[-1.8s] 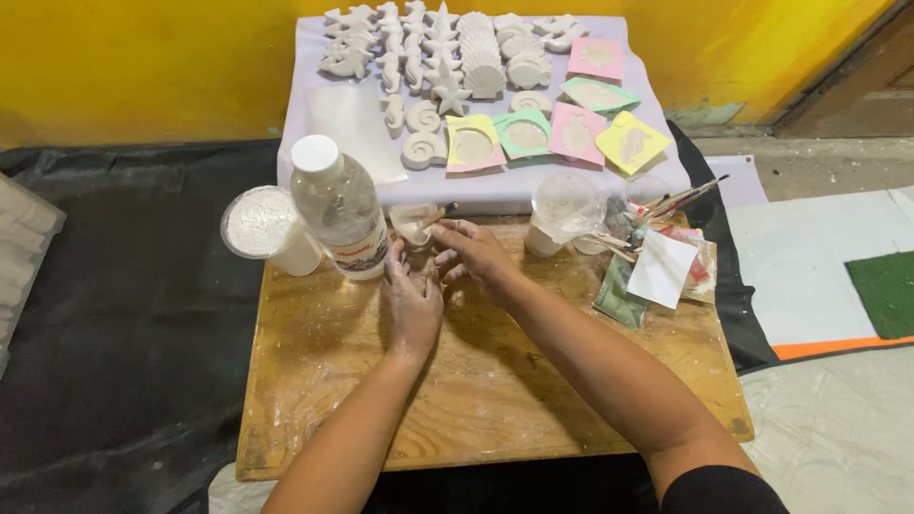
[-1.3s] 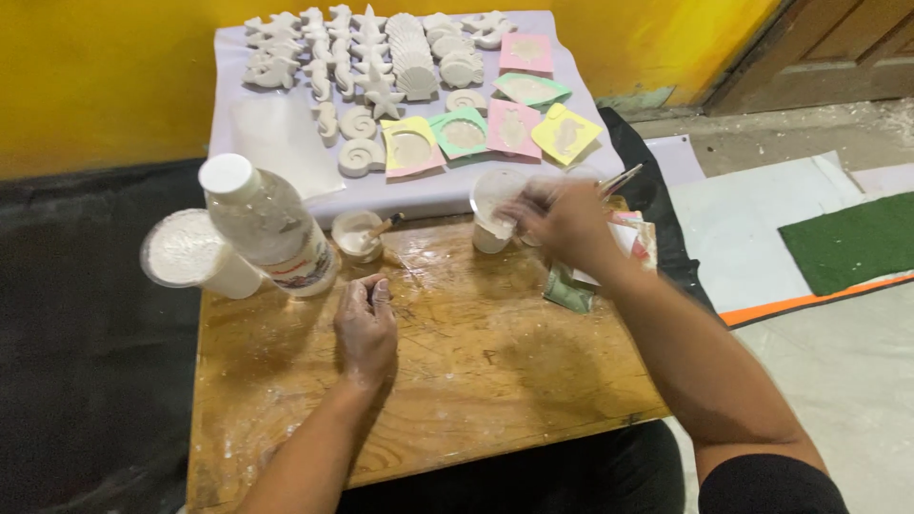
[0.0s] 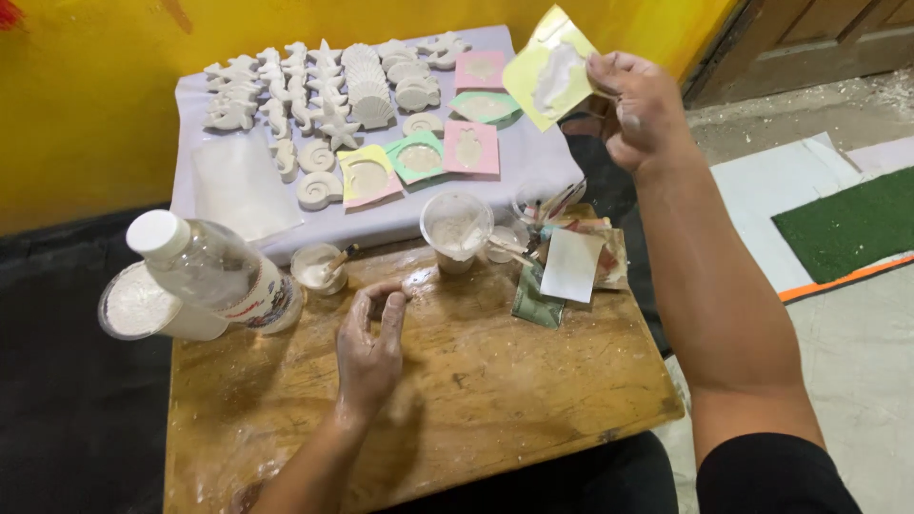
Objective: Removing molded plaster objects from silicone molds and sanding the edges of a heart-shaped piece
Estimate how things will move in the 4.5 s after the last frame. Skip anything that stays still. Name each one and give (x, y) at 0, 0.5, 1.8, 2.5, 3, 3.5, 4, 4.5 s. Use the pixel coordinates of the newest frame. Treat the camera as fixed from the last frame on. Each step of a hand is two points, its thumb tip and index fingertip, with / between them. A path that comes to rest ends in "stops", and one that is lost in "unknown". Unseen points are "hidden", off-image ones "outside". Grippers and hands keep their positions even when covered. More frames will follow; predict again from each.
yellow seahorse mold: (554, 70) (404, 319) (389, 327) (390, 327) (393, 338) (396, 339) (390, 333) (415, 334)
left hand: (399, 300)/(405, 292) (357, 318)/(368, 317) (371, 310)/(373, 328) (374, 312)/(374, 328) (375, 311)/(381, 323) (373, 312)/(377, 329) (358, 314)/(363, 328) (386, 320)/(399, 322)
right hand: (591, 57)/(583, 74) (430, 301)/(432, 309) (409, 328)/(421, 327) (413, 327)/(423, 325) (405, 338)/(414, 330) (407, 337)/(418, 333) (430, 307)/(422, 312) (435, 323)/(429, 328)

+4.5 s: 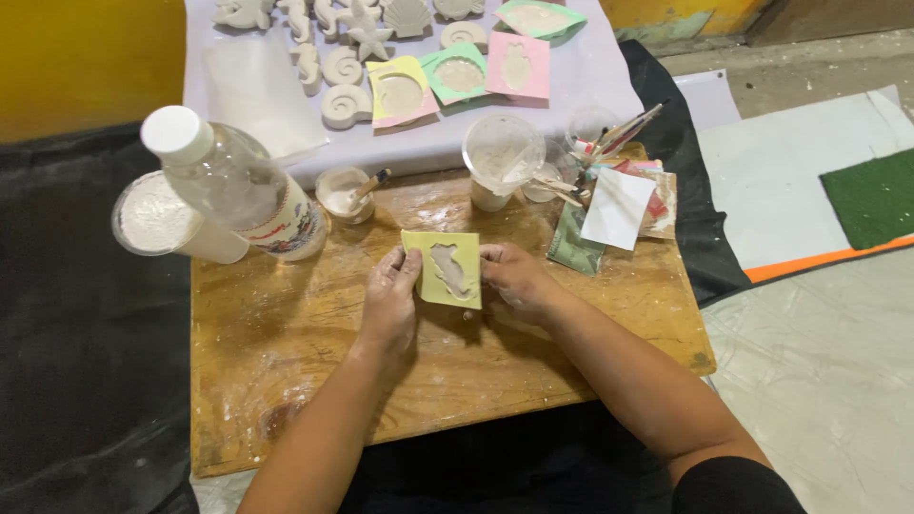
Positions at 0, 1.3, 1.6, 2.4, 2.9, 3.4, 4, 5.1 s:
yellow seahorse mold: (447, 268) (434, 250) (433, 249) (433, 248) (413, 233) (397, 227) (438, 249) (441, 267)
white paper square: (617, 208) (616, 215) (593, 236) stops
brown and red cardboard piece: (658, 200) (660, 198) (641, 198) (640, 197) (518, 290) (437, 285) (434, 309) (434, 309)
left hand: (420, 250)/(433, 254) (389, 245)/(398, 250) (387, 247)/(396, 253) (387, 244)/(396, 249) (366, 238)/(373, 242) (358, 241)/(361, 243) (399, 247)/(405, 245) (425, 282)/(417, 251)
right hand: (467, 259)/(459, 264) (631, 223)/(645, 211) (629, 224)/(637, 226) (654, 189)/(671, 199) (544, 278)/(553, 261) (453, 282)/(476, 263) (471, 236)/(450, 237) (452, 277)/(446, 241)

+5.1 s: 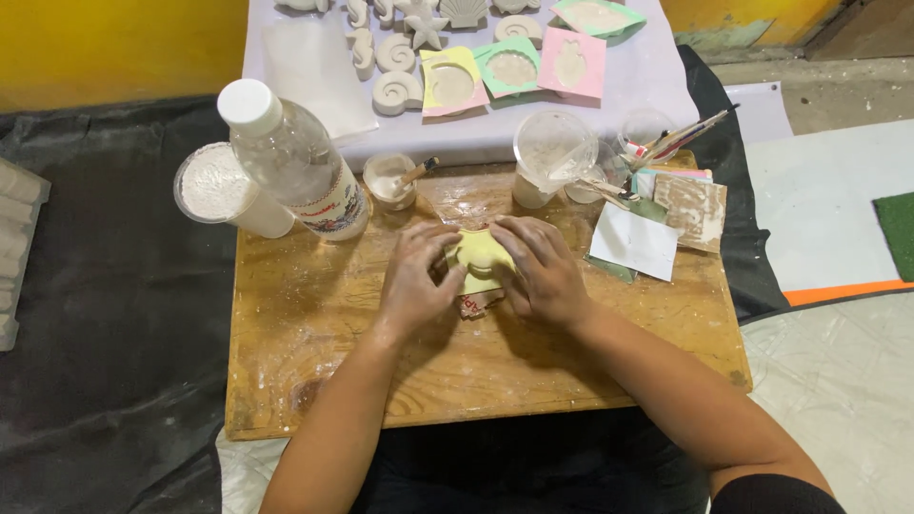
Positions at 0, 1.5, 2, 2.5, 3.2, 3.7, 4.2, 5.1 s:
left hand: (463, 272)/(458, 241) (458, 283)/(460, 253) (467, 284)/(463, 251) (472, 283)/(462, 252) (472, 281)/(463, 249) (471, 284)/(463, 250) (472, 281)/(464, 249) (436, 243)/(434, 230)
right hand: (493, 269)/(490, 233) (483, 287)/(466, 273) (481, 274)/(467, 257) (502, 278)/(486, 233) (516, 295)/(500, 268) (498, 268)/(496, 239) (496, 266)/(499, 246) (490, 280)/(478, 240)

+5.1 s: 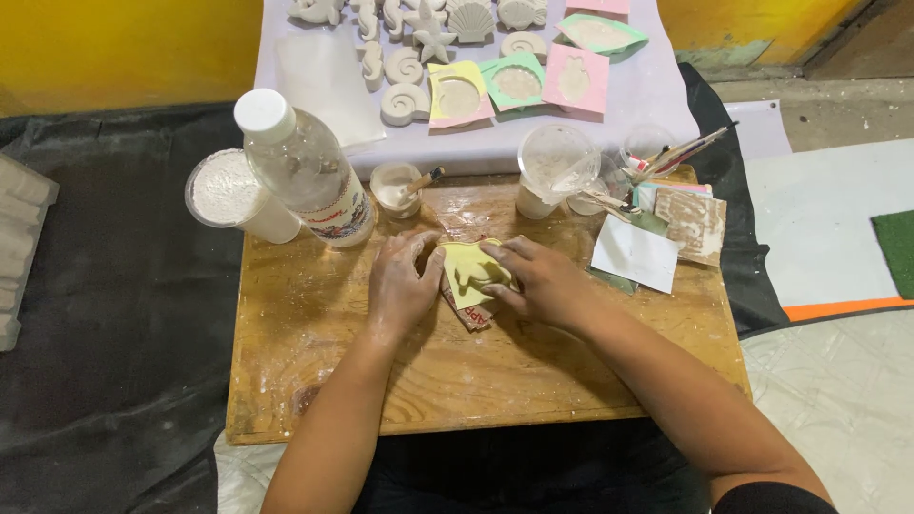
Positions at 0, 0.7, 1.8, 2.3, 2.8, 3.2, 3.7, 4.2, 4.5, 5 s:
yellow seahorse mold: (476, 273) (477, 270) (479, 253) (474, 272) (472, 272) (475, 270) (472, 273) (475, 266) (482, 259) (501, 253)
left hand: (440, 251)/(438, 239) (418, 236)/(421, 238) (441, 255)/(444, 252) (426, 247)/(429, 240) (435, 248)/(437, 240) (434, 248)/(438, 242) (437, 250)/(440, 245) stops
right hand: (493, 289)/(482, 249) (487, 289)/(482, 258) (491, 267)/(490, 236) (484, 290)/(479, 264) (475, 291)/(473, 263) (479, 287)/(476, 257) (479, 291)/(475, 262) (482, 282)/(480, 251) (489, 272)/(491, 239) (523, 238)/(503, 244)

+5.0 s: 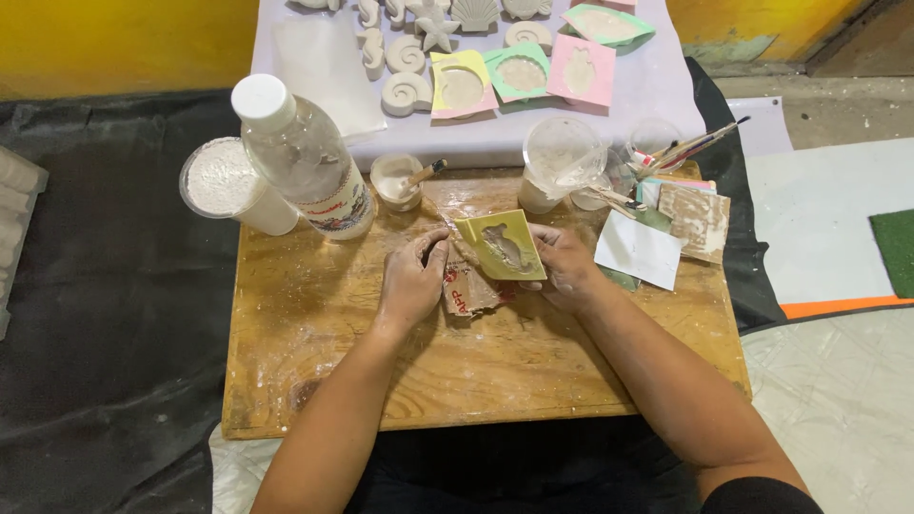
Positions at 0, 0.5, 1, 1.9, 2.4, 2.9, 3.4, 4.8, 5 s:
yellow seahorse mold: (503, 247) (501, 249) (492, 253) (491, 240) (446, 252) (457, 262) (465, 250) (669, 81) (655, 82)
left hand: (442, 246)/(451, 237) (439, 241)/(450, 236) (453, 238)/(456, 249) (438, 252)/(463, 242) (435, 247)/(459, 224) (445, 251)/(474, 238) (451, 246)/(469, 234) (472, 255)/(443, 231) (472, 255)/(442, 231)
right hand: (526, 232)/(505, 238) (531, 239)/(512, 249) (532, 227)/(505, 253) (524, 237)/(498, 214) (471, 265)/(457, 246) (495, 242)/(486, 234) (502, 236)/(498, 237) (690, 63)/(696, 65) (677, 61)/(681, 66)

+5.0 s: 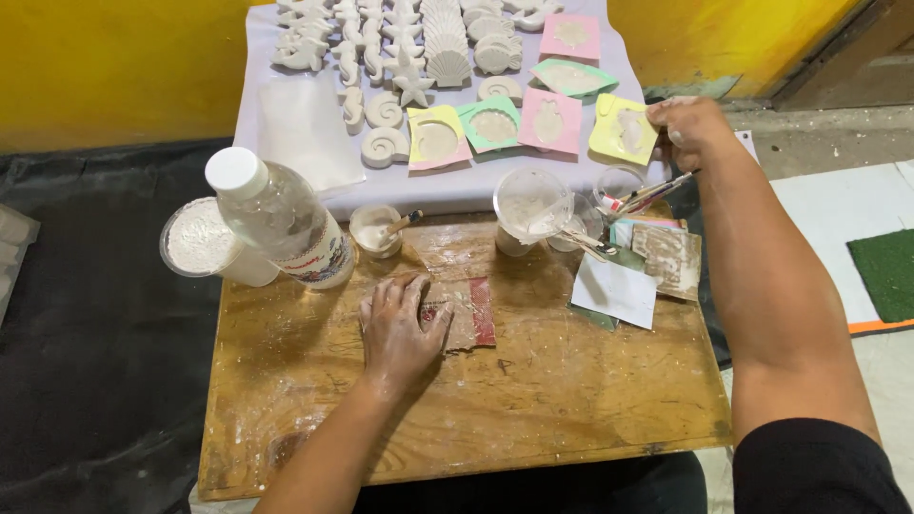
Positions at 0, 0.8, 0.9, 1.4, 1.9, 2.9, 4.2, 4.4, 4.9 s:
pink star mold: (570, 36) (570, 36) (570, 36) (570, 36) (570, 36) (598, 31) (435, 314) (437, 311) (441, 309)
left hand: (451, 304)/(423, 279) (451, 305)/(426, 280) (451, 307)/(429, 284) (451, 306)/(429, 283) (444, 307)/(425, 280) (438, 300)/(427, 276) (405, 290)/(410, 295) stops
right hand: (643, 109)/(648, 114) (626, 113)/(630, 115) (627, 117)/(631, 115) (623, 104)/(628, 107) (622, 67)/(630, 65) (620, 35)/(619, 33) (472, 307)/(473, 307) stops

